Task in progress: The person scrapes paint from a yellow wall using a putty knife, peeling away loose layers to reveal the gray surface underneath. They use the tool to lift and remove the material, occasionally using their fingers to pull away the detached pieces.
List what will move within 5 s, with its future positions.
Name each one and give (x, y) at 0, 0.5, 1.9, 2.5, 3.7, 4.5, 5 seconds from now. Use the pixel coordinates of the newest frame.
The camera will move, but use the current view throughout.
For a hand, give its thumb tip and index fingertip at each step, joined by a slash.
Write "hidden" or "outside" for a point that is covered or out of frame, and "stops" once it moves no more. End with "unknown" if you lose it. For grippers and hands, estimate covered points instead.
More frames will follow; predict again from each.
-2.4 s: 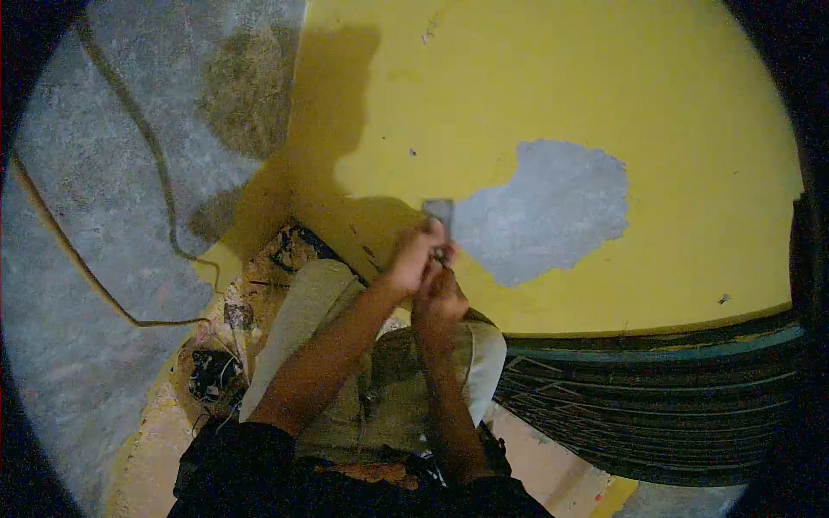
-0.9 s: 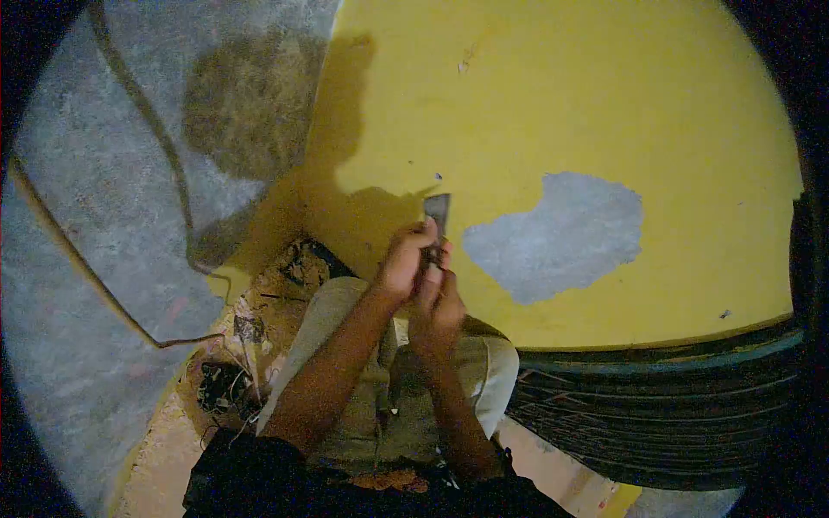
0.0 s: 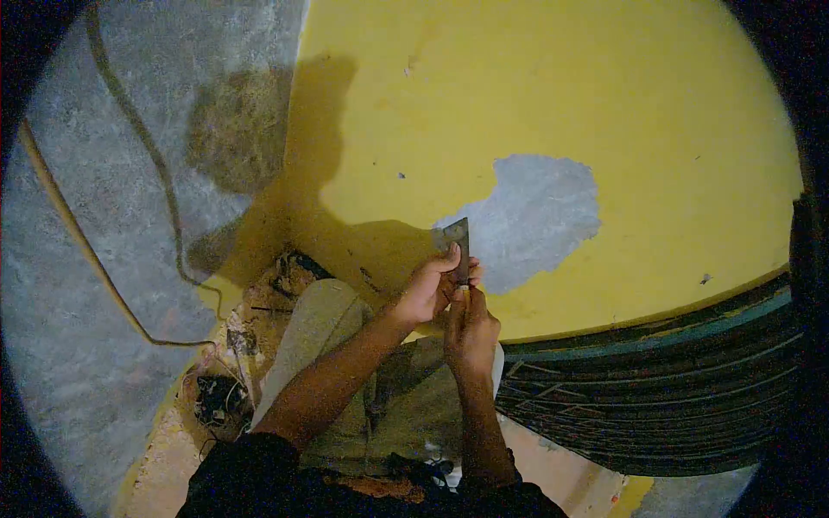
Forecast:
metal putty knife: (461, 268) (387, 191) (402, 210) (461, 269) (440, 226) (448, 232) (474, 262)
left hand: (455, 245)/(474, 265) (382, 168)/(403, 192) (392, 186)/(409, 203) (458, 248)/(474, 265) (445, 203)/(450, 222) (447, 210)/(454, 222) (474, 238)/(479, 253)
right hand: (461, 296)/(465, 300) (386, 216)/(390, 223) (402, 227)/(403, 233) (456, 300)/(465, 297) (434, 250)/(428, 261) (448, 249)/(449, 264) (472, 284)/(471, 289)

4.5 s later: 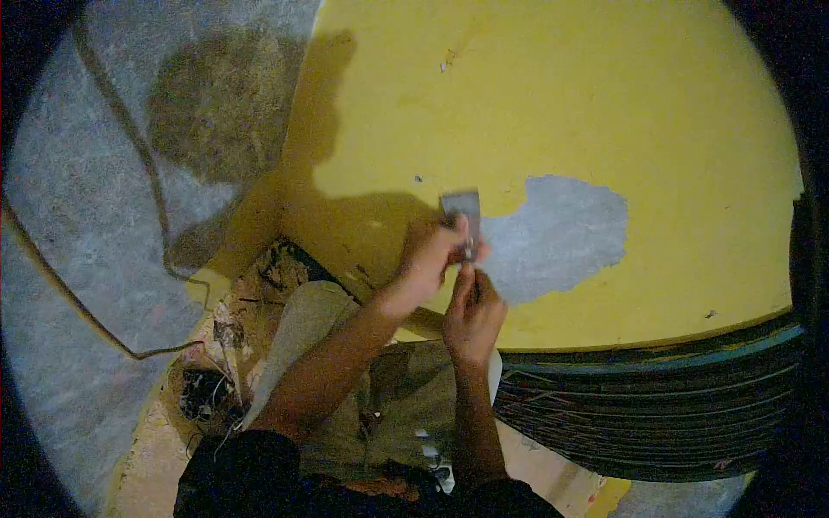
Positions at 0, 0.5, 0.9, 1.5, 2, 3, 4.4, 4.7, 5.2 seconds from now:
metal putty knife: (466, 245) (491, 278) (517, 271) (498, 253) (547, 263) (536, 279) (528, 283) (539, 267) (460, 242)
left hand: (464, 219)/(470, 233) (493, 253)/(496, 268) (511, 248)/(517, 262) (492, 224)/(503, 247) (533, 238)/(546, 254) (532, 250)/(537, 267) (518, 256)/(525, 262) (533, 238)/(538, 254) (451, 223)/(462, 234)
right hand: (468, 265)/(465, 279) (490, 303)/(486, 306) (521, 299)/(516, 312) (497, 283)/(499, 295) (556, 290)/(553, 311) (530, 312)/(530, 321) (533, 317)/(532, 328) (545, 297)/(544, 311) (455, 280)/(463, 288)

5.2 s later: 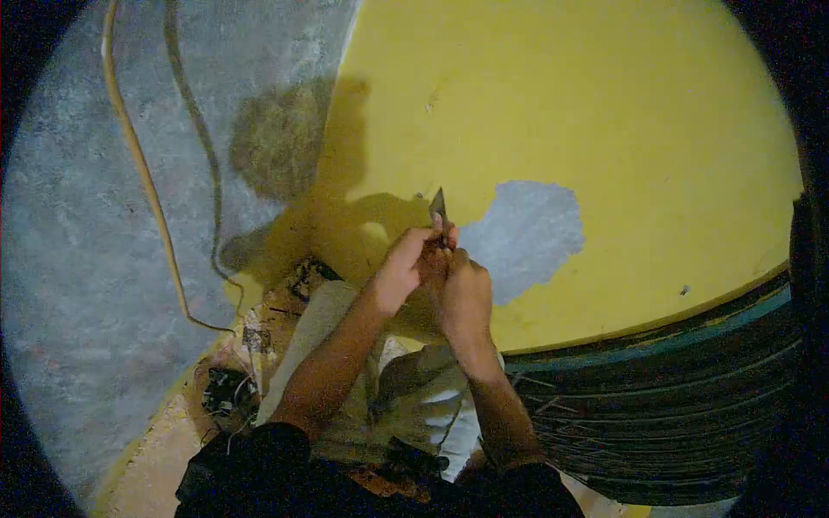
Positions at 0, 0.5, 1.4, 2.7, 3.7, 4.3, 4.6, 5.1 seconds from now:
metal putty knife: (444, 234) (487, 265) (487, 270) (469, 277) (450, 259) (456, 283) stops
left hand: (439, 222)/(448, 230) (483, 241)/(492, 254) (484, 247)/(494, 261) (469, 252)/(477, 271) (437, 240)/(444, 240) (451, 263)/(461, 280) stops
right hand: (438, 260)/(446, 268) (482, 282)/(482, 296) (483, 291)/(485, 301) (465, 295)/(466, 303) (446, 282)/(456, 274) (453, 300)/(461, 295) (460, 305)/(467, 302) (452, 308)/(461, 299)

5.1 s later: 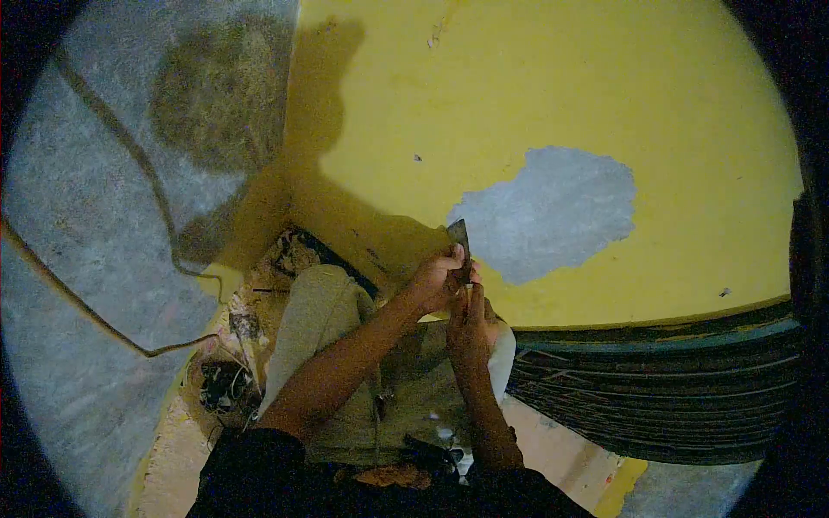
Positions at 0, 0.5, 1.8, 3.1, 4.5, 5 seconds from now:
metal putty knife: (465, 269) (449, 252) (459, 260) (445, 250) (469, 275) (455, 251)
left hand: (458, 245)/(467, 259) (438, 231)/(451, 244) (454, 235)/(465, 256) (441, 228)/(448, 247) (468, 251)/(475, 268) (451, 229)/(463, 252)
right hand: (464, 296)/(473, 285) (448, 284)/(459, 272) (457, 287)/(466, 277) (441, 277)/(452, 266) (467, 297)/(474, 291) (454, 272)/(458, 270)

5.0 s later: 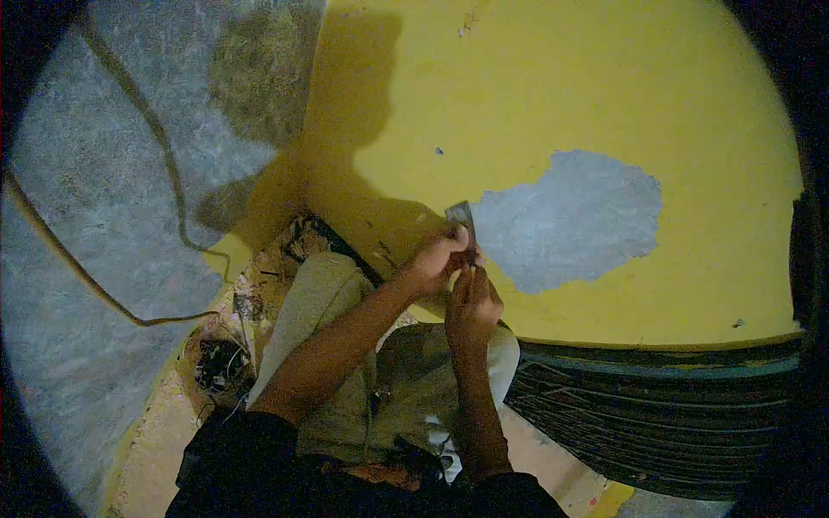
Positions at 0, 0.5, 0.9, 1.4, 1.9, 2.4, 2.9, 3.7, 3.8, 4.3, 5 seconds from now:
metal putty knife: (469, 251) (470, 254) (473, 267) (470, 259) (446, 209) (475, 268) (498, 283) (491, 276) (493, 275) (484, 266) (445, 219)
left hand: (466, 228)/(476, 253) (470, 230)/(477, 251) (470, 239)/(477, 263) (466, 230)/(479, 256) (446, 191)/(454, 214) (474, 243)/(478, 266) (497, 265)/(507, 264) (493, 249)/(500, 267) (493, 249)/(501, 267) (485, 242)/(484, 258) (443, 199)/(452, 219)
right hand: (465, 272)/(469, 271) (462, 274)/(469, 268) (465, 288)/(469, 292) (465, 280)/(469, 282) (448, 236)/(448, 240) (473, 292)/(478, 292) (502, 315)/(497, 312) (484, 299)/(497, 289) (484, 304)/(497, 290) (477, 293)/(486, 286) (446, 247)/(452, 243)

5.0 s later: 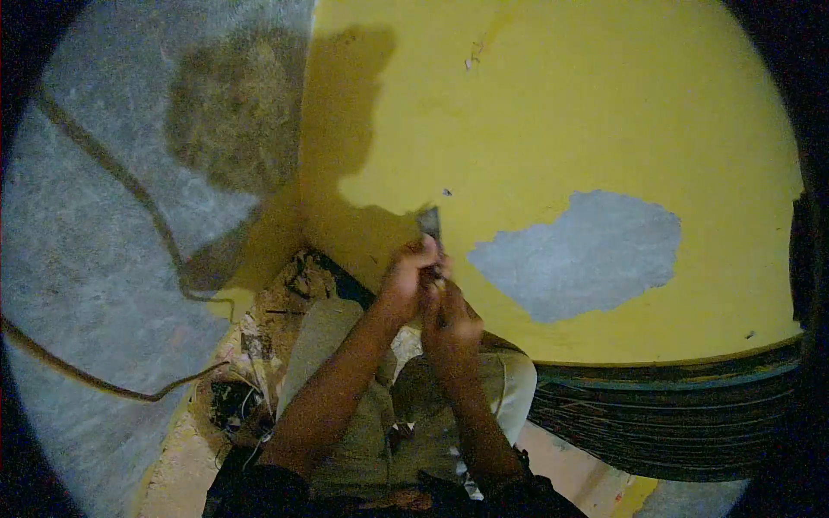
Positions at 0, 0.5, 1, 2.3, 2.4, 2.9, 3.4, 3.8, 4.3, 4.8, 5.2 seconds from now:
metal putty knife: (434, 260) (482, 296) (428, 268) (474, 295) (475, 294) (458, 282) (463, 302) (474, 292) (366, 234) (482, 302) (468, 300)
left hand: (431, 238)/(442, 258) (482, 274)/(488, 291) (425, 246)/(434, 265) (472, 269)/(480, 282) (469, 268)/(479, 284) (454, 257)/(468, 273) (466, 276)/(471, 296) (471, 264)/(482, 281) (361, 221)/(375, 227) (473, 280)/(484, 290) (461, 271)/(478, 296)
right hand: (437, 291)/(443, 285) (480, 326)/(481, 328) (427, 295)/(432, 297) (474, 328)/(482, 320) (476, 330)/(485, 324) (455, 309)/(461, 302) (456, 327)/(466, 318) (468, 315)/(472, 320) (364, 267)/(378, 254) (477, 334)/(497, 321) (463, 332)/(472, 326)

